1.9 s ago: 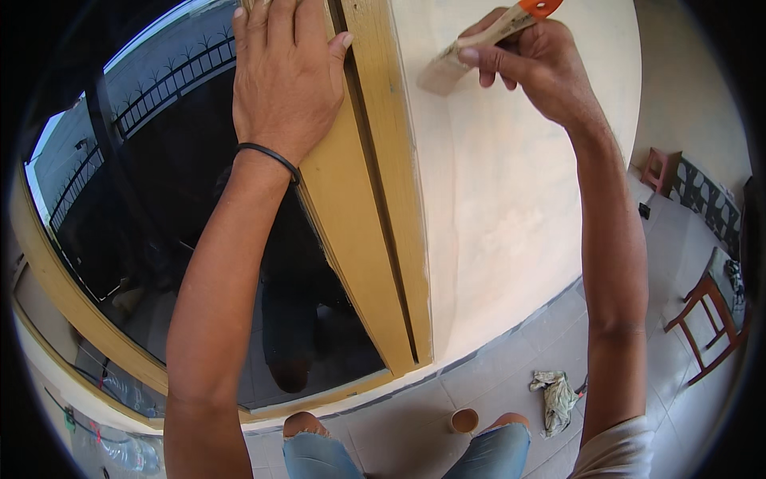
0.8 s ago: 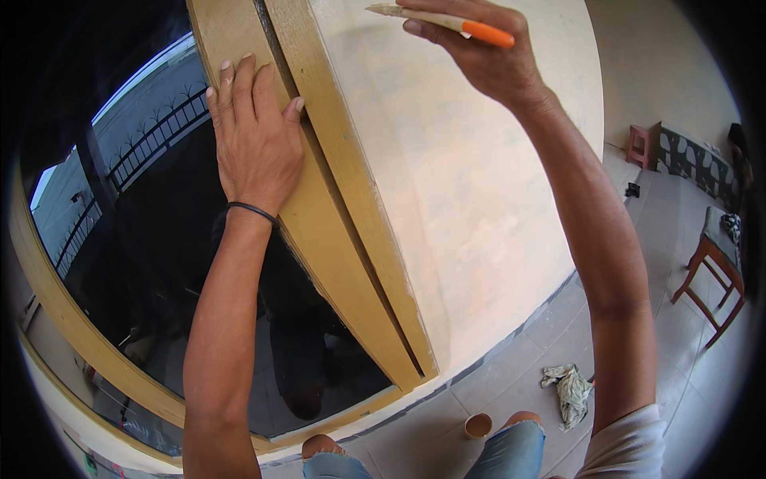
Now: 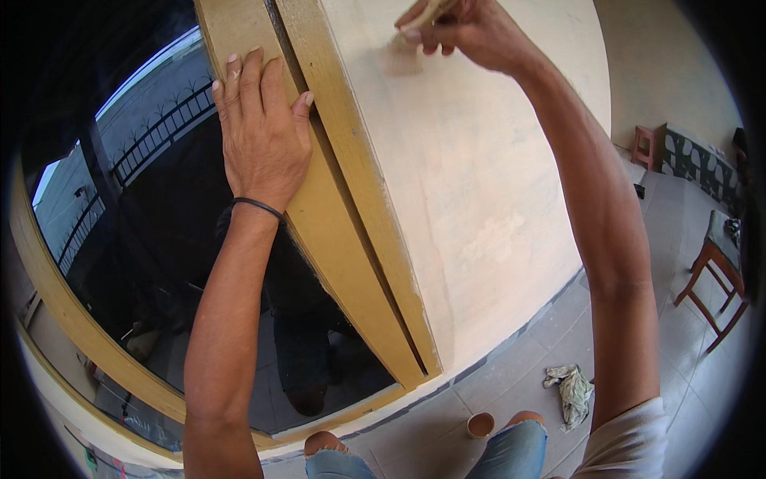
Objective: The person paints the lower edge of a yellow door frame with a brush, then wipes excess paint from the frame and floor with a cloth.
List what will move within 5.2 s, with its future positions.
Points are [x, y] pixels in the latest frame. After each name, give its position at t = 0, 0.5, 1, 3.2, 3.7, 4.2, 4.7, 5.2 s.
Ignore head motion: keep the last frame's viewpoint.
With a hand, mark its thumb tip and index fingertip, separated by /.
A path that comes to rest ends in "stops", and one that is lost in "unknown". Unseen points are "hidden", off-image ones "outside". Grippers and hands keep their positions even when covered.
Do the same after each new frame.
paintbrush with orange-tipped wooden handle: [421, 20] [441, 120] [471, 200] [560, 318] [553, 377] [539, 432] [522, 477] outside
right hand: [413, 39]/[406, 29] [435, 127]/[417, 112] [457, 219]/[449, 211] [558, 313]/[559, 308] unknown

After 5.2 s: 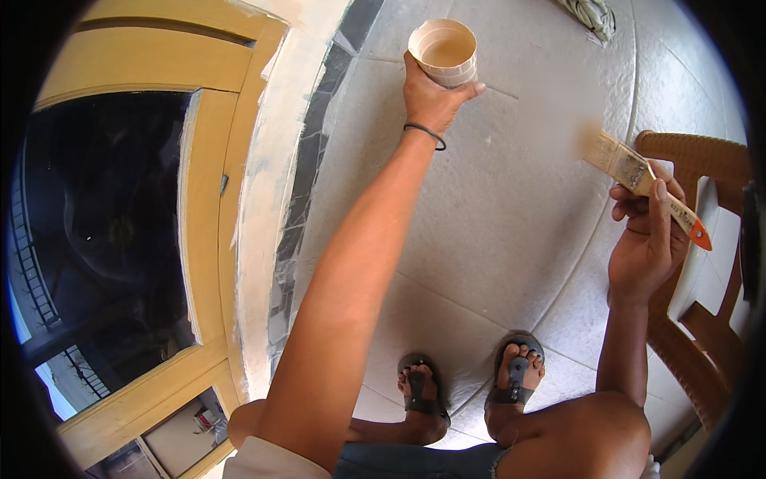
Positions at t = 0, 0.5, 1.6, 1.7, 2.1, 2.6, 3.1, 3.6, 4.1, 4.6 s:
paintbrush with orange-tipped wooden handle: [646, 182] [675, 172] [661, 188] [660, 191] [657, 206] [662, 213] [660, 209] [656, 211] [657, 215] [651, 218]
beige plastic paint cup: [444, 53] [539, 105] [581, 145] stops
left hand: [485, 89]/[436, 43] [556, 141]/[521, 84] [263, 111]/[262, 74] [266, 105]/[268, 68] [270, 123]/[264, 79] [273, 110]/[267, 64] [269, 103]/[267, 57] [270, 109]/[267, 64] [267, 120]/[261, 72] [270, 113]/[265, 67]
right hand: [663, 188]/[647, 161] [692, 193]/[682, 164] [686, 214]/[676, 180] [679, 213]/[669, 179] [675, 222]/[667, 186] [678, 228]/[670, 193] [676, 221]/[666, 193] [671, 225]/[663, 195] [670, 228]/[661, 198] [663, 229]/[655, 200]

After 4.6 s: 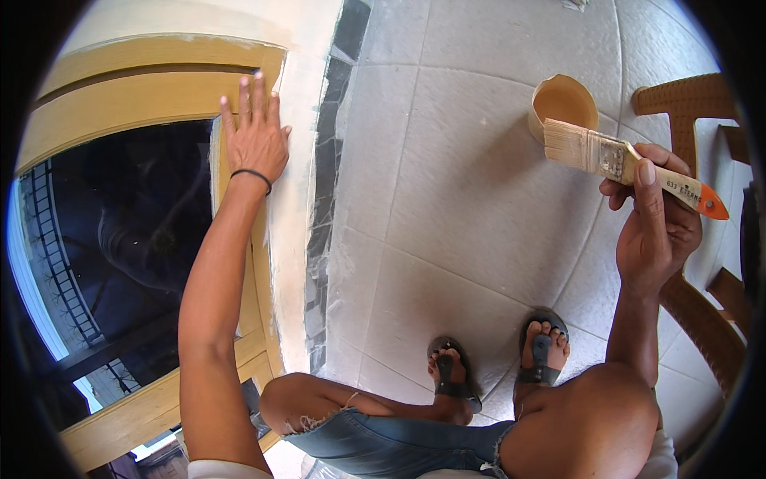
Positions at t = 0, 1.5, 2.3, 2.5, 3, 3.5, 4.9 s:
paintbrush with orange-tipped wooden handle: [633, 164] [619, 165] [626, 174] [622, 177] [597, 183] [622, 183] [616, 144]
right hand: [648, 174]/[635, 145] [635, 170]/[624, 143] [640, 179]/[630, 155] [636, 184]/[626, 160] [598, 188]/[593, 169] [621, 184]/[615, 164] [655, 157]/[629, 126]

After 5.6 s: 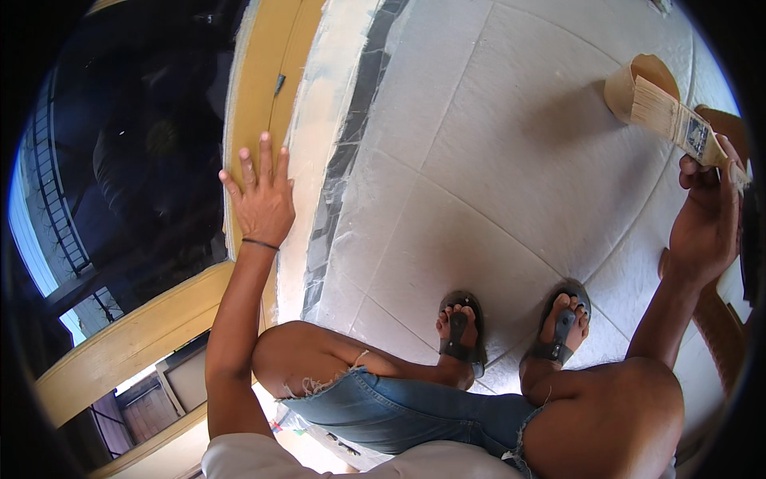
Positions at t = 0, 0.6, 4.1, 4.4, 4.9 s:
paintbrush with orange-tipped wooden handle: [698, 139] [691, 139] [619, 197] [691, 143] [676, 105]
left hand: [289, 181]/[285, 149] [287, 160]/[278, 124] [355, 255]/[327, 238] [372, 264]/[371, 267] [403, 266]/[402, 263]
right hand: [728, 179]/[711, 134] [724, 178]/[702, 129] [692, 181]/[686, 130] unknown

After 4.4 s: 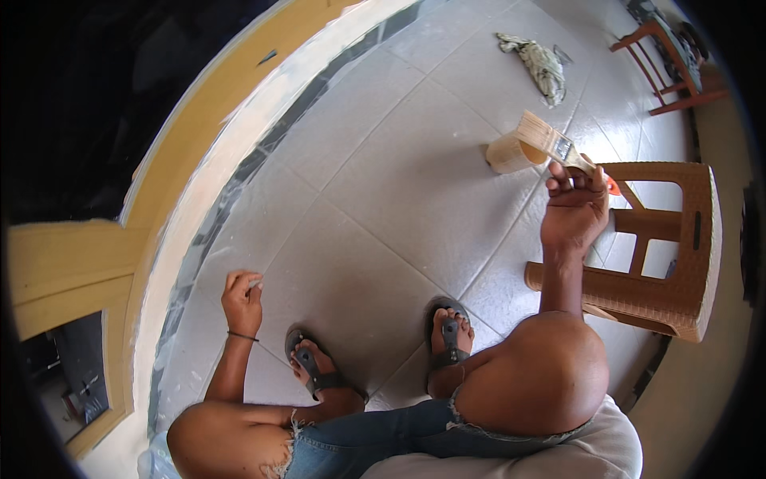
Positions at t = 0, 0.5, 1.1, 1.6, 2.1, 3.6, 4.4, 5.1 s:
paintbrush with orange-tipped wooden handle: [569, 153] [554, 154] [540, 154] stops
stained white cloth rag: [540, 67] [540, 67] [540, 67] [540, 67] [537, 65] [325, 219] [335, 197] [339, 195]
left hand: [261, 276]/[258, 280] [280, 292]/[279, 288] [285, 296]/[284, 291] [286, 270]/[293, 256] [341, 281]/[343, 224] [152, 235]/[147, 210] unknown
right hand: [599, 173]/[581, 157] [568, 170]/[566, 167] [553, 173]/[546, 176] [634, 122]/[611, 122] [551, 86]/[562, 76] [245, 263]/[247, 260] [243, 181]/[240, 173] [242, 140]/[251, 118]

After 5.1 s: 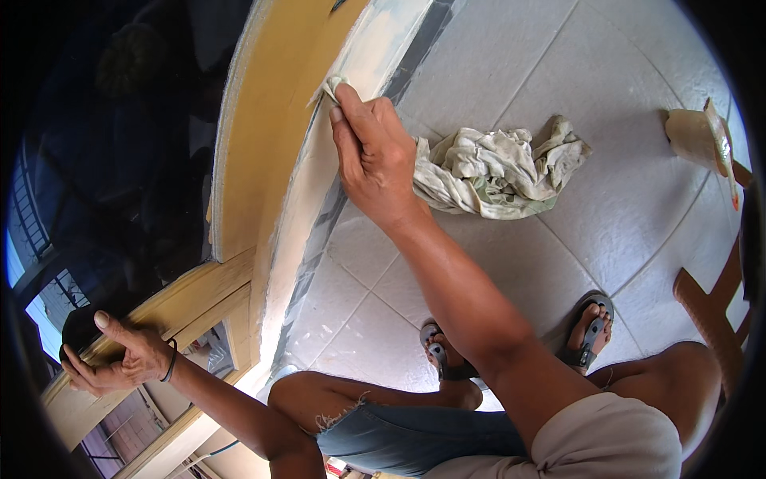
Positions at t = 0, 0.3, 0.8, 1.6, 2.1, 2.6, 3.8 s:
stained white cloth rag: [491, 171] [480, 167] [480, 168] [479, 165] [487, 158] [483, 162] [490, 150]
right hand: [337, 120]/[339, 89] [320, 126]/[320, 98] [325, 107]/[326, 86] [327, 95]/[330, 84] [343, 65]/[346, 55] [343, 74]/[342, 60] [378, 14]/outside

